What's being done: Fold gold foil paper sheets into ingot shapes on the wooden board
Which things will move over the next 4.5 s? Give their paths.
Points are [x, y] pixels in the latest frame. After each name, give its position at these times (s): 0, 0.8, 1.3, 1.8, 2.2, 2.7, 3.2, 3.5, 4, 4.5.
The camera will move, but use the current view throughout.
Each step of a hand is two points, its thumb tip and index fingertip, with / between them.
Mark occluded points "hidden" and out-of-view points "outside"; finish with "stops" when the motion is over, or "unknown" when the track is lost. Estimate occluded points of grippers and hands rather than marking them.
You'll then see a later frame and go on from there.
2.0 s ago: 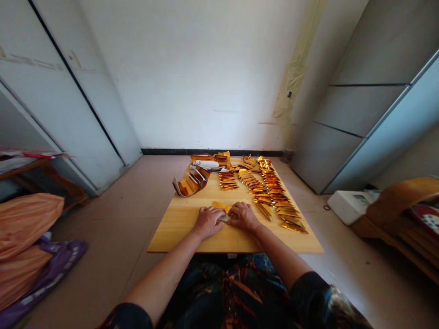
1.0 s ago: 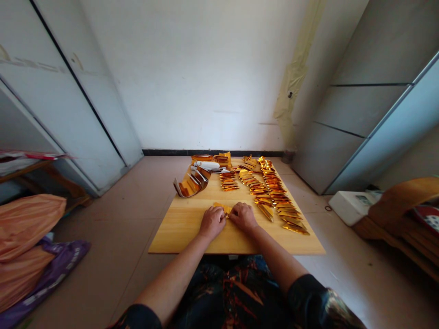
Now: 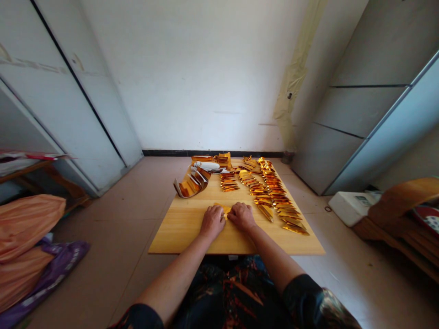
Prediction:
right hand: [230, 214]/[232, 215] [228, 215]/[232, 215] [236, 214]/[230, 214] [226, 222]/[222, 222] [226, 222]/[223, 221] [224, 219]/[224, 219] [225, 218]/[224, 218] [225, 213]/[226, 215] stops

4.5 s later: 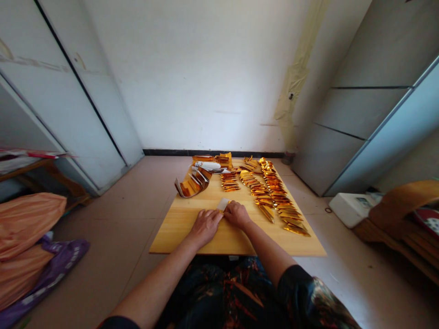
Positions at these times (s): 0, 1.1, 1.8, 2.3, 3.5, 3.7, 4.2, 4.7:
left hand: [216, 222]/[223, 218] [218, 222]/[222, 220] [214, 213]/[218, 215] [215, 213]/[217, 216] [218, 218]/[220, 219] stops
right hand: [226, 211]/[228, 213] [228, 213]/[227, 212] [228, 218]/[227, 220] [225, 222]/[225, 223] [228, 217]/[227, 219] [228, 215]/[229, 217] [226, 213]/[229, 215] [227, 212]/[229, 213]

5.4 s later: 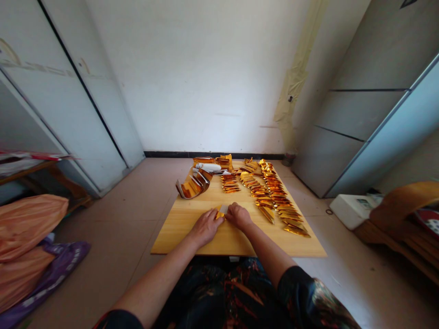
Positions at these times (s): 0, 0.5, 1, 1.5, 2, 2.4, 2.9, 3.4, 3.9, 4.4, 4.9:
right hand: [227, 214]/[230, 214] [231, 213]/[229, 214] [233, 214]/[229, 213] [224, 224]/[225, 227] [227, 228]/[224, 222] [225, 223]/[223, 224] [226, 221]/[220, 221] [221, 219]/[221, 219] [220, 220]/[219, 218] [219, 219]/[221, 219] [226, 218]/[222, 219]

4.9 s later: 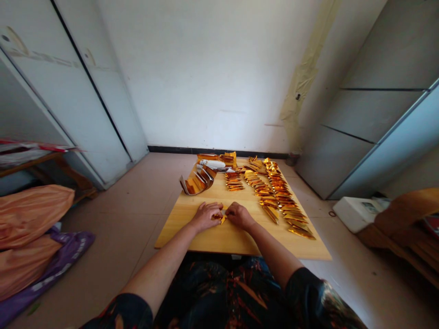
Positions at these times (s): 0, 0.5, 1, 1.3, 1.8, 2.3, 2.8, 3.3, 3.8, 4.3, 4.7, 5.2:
gold foil paper sheet: [223, 217] [224, 216] [223, 216] [223, 216] [225, 215] [226, 212] [228, 213] [232, 230] [231, 240] [233, 222] stops
left hand: [219, 222]/[221, 219] [220, 221]/[222, 218] [220, 221]/[222, 218] [220, 222]/[222, 217] [221, 221]/[223, 218] [222, 220]/[227, 217] [221, 222]/[226, 218] [228, 257]/[230, 237] [226, 249]/[225, 249] [225, 222]/[229, 223] [224, 222]/[228, 215] [224, 220]/[228, 215]
right hand: [229, 216]/[225, 216] [232, 214]/[229, 213] [223, 220]/[225, 218] [225, 220]/[226, 217] [235, 210]/[232, 209] [227, 223]/[225, 224] [232, 226]/[229, 221] [234, 258]/[235, 241] [235, 251]/[235, 253] [241, 224]/[238, 225] [239, 220]/[239, 221] [239, 220]/[240, 221]

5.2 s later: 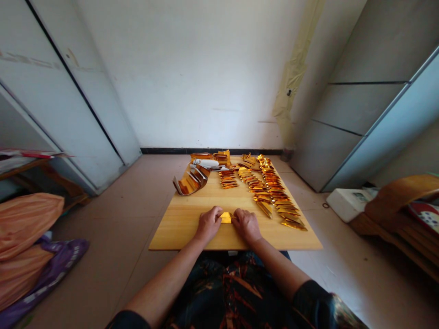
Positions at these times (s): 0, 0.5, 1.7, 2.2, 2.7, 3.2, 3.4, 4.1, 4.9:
gold foil paper sheet: [226, 218] [227, 218] [226, 209] stops
left hand: [219, 219]/[223, 213] [220, 219]/[225, 221] [219, 212]/[226, 212] [220, 211]/[222, 209] [218, 211]/[222, 209] stops
right hand: [234, 217]/[235, 218] [233, 218]/[234, 219] [234, 207]/[230, 212] [228, 211]/[230, 209] [232, 211]/[230, 210] [226, 212]/[229, 208] [232, 211]/[231, 210] [230, 209]/[231, 212] [229, 208]/[228, 210]

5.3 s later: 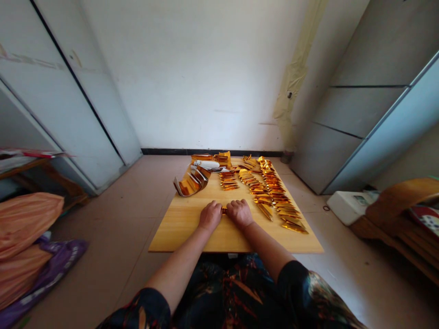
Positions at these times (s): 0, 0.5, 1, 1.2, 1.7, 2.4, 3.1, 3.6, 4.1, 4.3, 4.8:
left hand: [221, 209]/[220, 211] [219, 209]/[221, 211] [218, 209]/[222, 207] [217, 208]/[222, 206] [218, 211]/[221, 206] [217, 209]/[219, 211] [216, 209]/[215, 208] [216, 207]/[212, 206] [215, 207]/[211, 204] stops
right hand: [228, 209]/[229, 211] [229, 209]/[229, 211] [233, 206]/[233, 208] [234, 206]/[233, 208] [233, 207]/[233, 207] [231, 206]/[230, 207] [221, 207]/[227, 204] [218, 208]/[227, 200] [225, 207]/[226, 203] stops

